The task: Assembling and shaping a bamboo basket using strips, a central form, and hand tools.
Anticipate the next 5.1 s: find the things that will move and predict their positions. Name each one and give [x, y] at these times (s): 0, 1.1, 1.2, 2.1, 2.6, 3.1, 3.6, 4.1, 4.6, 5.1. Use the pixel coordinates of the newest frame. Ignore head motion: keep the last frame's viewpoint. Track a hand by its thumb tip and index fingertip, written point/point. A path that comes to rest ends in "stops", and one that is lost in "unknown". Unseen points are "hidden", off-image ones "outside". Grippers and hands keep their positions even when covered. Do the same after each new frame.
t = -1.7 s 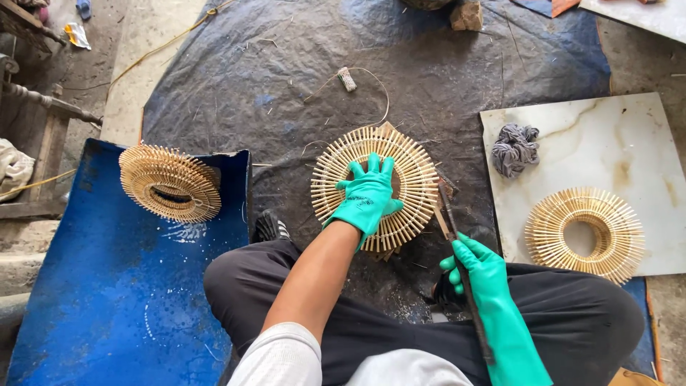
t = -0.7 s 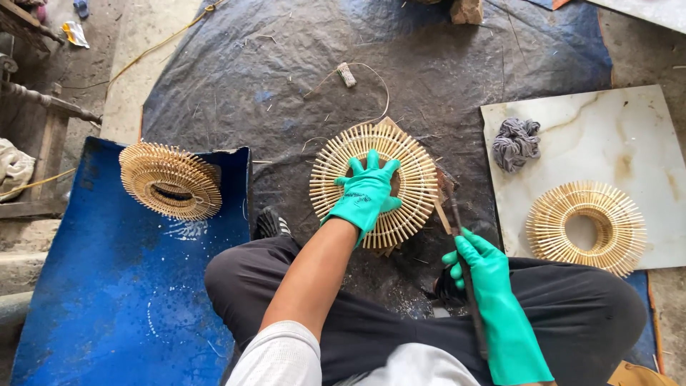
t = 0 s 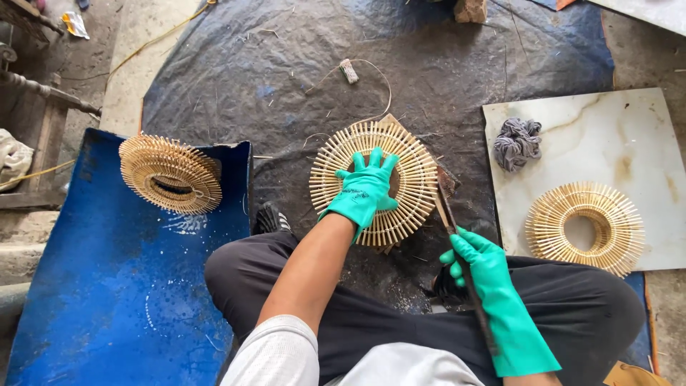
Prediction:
long flat metal bar: [466, 268] [465, 262] [466, 266] [466, 273] [465, 273] [459, 265] [458, 270] [461, 261] [454, 254] [455, 258]
left hand: [395, 211]/[397, 160] [395, 207]/[390, 159] [393, 208]/[385, 156] [395, 205]/[386, 156] [393, 204]/[383, 154] [386, 211]/[375, 156] [382, 207]/[361, 156] [380, 197]/[353, 163] [374, 199]/[354, 160] [367, 198]/[360, 158]
right hand: [461, 238]/[458, 229] [456, 239]/[452, 229] [456, 238]/[453, 227] [456, 242]/[452, 234] [454, 246]/[450, 236] [452, 238]/[448, 230] [451, 235]/[448, 225] stops

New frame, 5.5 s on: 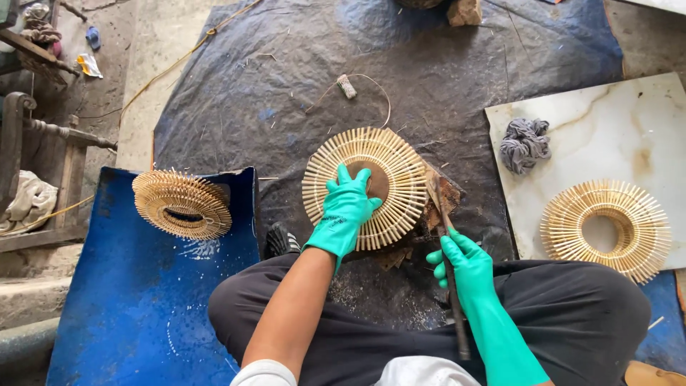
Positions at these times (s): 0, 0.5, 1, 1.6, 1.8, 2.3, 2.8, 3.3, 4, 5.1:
spoked bamboo ring: [364, 188] [371, 186] [374, 186] [375, 188] [373, 187] [364, 181] [367, 190] [367, 188] [373, 186] [367, 173]
long flat metal bar: [450, 268] [456, 268] [454, 270] [457, 264] [456, 264] [439, 267] [447, 262] [452, 258] [469, 221] [466, 148]
round wooden turntable form: [364, 186] [370, 182] [374, 184] [375, 188] [372, 186] [355, 183] [363, 190] [362, 190] [374, 198] [374, 198]
left hand: [379, 206]/[367, 172] [380, 203]/[352, 176] [382, 204]/[358, 168] [384, 209]/[368, 168] [382, 207]/[361, 166] [384, 192]/[342, 170] [382, 202]/[350, 168] [369, 209]/[350, 171] [328, 204]/[311, 193] [316, 216]/[315, 205]
right hand: [445, 242]/[441, 233] [447, 239]/[445, 230] [450, 237]/[447, 228] [452, 235]/[450, 226] [449, 237]/[447, 226] [434, 237]/[432, 229] [440, 234]/[438, 224] [445, 232]/[443, 223] [468, 213]/[467, 196] [459, 137]/[468, 100]

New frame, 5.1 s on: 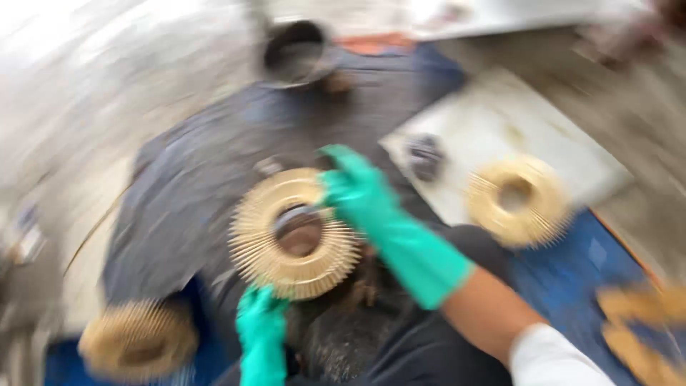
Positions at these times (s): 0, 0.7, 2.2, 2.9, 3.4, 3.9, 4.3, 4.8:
spoked bamboo ring: [297, 232] [550, 214] stops
spoked bamboo ring: [136, 345] hidden [123, 357] outside outside [340, 274] [325, 267] [312, 260]
long flat metal bar: [341, 188] [376, 152] hidden hidden hidden [430, 229] [411, 231] [396, 225]
left hand: [269, 287]/[266, 277] [422, 202]/[415, 199] [161, 348]/[138, 371] outside outside [330, 339]/[331, 315] [298, 308]/[278, 298] [291, 303]/[279, 291]
right hand: [329, 182]/[326, 151] [369, 136]/[373, 123] unknown

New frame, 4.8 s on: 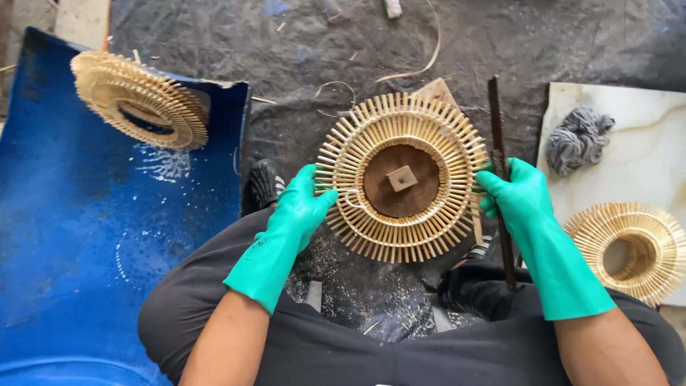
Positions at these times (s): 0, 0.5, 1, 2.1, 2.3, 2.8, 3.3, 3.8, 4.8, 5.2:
spoked bamboo ring: [402, 178] [405, 190] [401, 194] [398, 193] [400, 193] [402, 188] [401, 191] [400, 191] [399, 184] [404, 179]
long flat metal bar: [502, 183] [504, 195] [498, 207] [537, 196] [543, 210] [561, 260] [456, 308] [471, 311] [491, 327] [501, 314]
left hand: [335, 193]/[325, 170] [420, 223]/[413, 170] [416, 227]/[415, 170] [408, 228]/[396, 166] [403, 229]/[397, 165] [412, 220]/[406, 163] [411, 219]/[405, 165] [411, 222]/[405, 169] [398, 222]/[410, 168] [405, 217]/[421, 166]
right hand: [480, 174]/[484, 173] [478, 179]/[486, 181] [460, 190]/[488, 183] [515, 180]/[522, 188] [493, 186]/[521, 180] [583, 239]/[570, 212] [446, 290]/[449, 262] [471, 281]/[476, 256] [490, 307]/[485, 284] [497, 296]/[495, 273]

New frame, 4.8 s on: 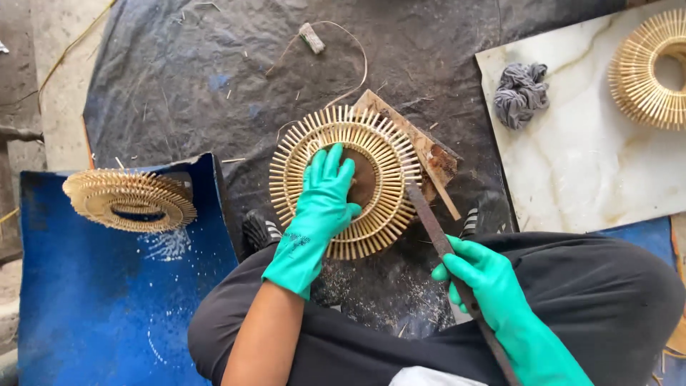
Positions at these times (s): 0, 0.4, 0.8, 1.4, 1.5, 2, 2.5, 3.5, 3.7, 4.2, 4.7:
spoked bamboo ring: [345, 182] [349, 176] [354, 175] [359, 172] [360, 172] [360, 173] [360, 176] [364, 178] [366, 181] [366, 180] [362, 177]
long flat metal bar: [461, 281] [462, 265] [447, 273] [452, 267] [450, 263] [452, 268] [470, 270] [449, 272] [455, 272] [458, 266] [467, 291]
round wooden turntable form: [350, 180] [350, 173] [357, 174] [362, 171] [362, 171] [363, 172] [362, 174] [367, 176] [368, 179] [368, 179] [364, 175]
left hand: [356, 216]/[350, 165] [360, 209]/[360, 161] [362, 207]/[354, 160] [369, 203]/[350, 155] [372, 198]/[351, 150] [373, 203]/[360, 158] [374, 202]/[362, 156] [375, 205]/[364, 157] [376, 209]/[370, 162] [372, 211]/[378, 174] [370, 207]/[373, 173]
right hand: [453, 263]/[447, 245] [452, 250]/[448, 232] [434, 237]/[430, 218] [438, 231]/[433, 213] [442, 233]/[436, 216] [442, 229]/[439, 212] [468, 235]/[467, 218] [440, 237]/[435, 222] [442, 234]/[438, 219] [448, 232]/[444, 215] [468, 258]/[465, 242]

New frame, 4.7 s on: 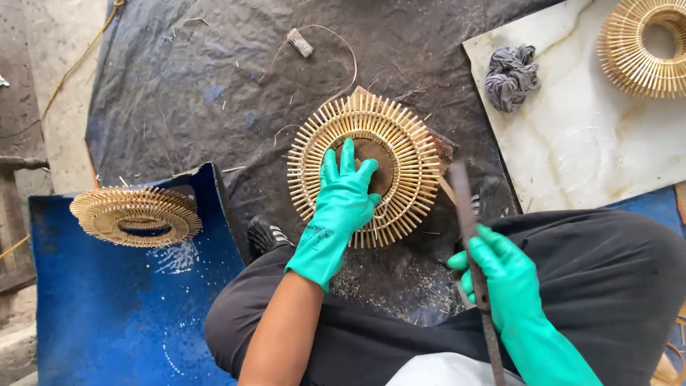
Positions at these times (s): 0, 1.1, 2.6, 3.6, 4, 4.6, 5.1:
spoked bamboo ring: [363, 172] [366, 175] [359, 178] [359, 180] [351, 178] stops
long flat metal bar: [478, 274] [478, 283] [466, 282] [456, 249] [451, 248] [457, 273] [469, 262]
round wooden turntable form: [366, 169] [368, 173] [361, 177] [361, 178] [353, 176] stops
left hand: [374, 201]/[374, 167] [383, 204]/[355, 155] [374, 204]/[364, 158] [372, 211]/[350, 163] [364, 207]/[353, 161] [374, 201]/[344, 161] [370, 205]/[355, 161]
right hand: [476, 242]/[473, 227] [467, 252]/[459, 239] [451, 252]/[448, 235] [437, 214]/[431, 202] [436, 213]/[432, 198] [442, 243]/[435, 229] [457, 234]/[451, 220]

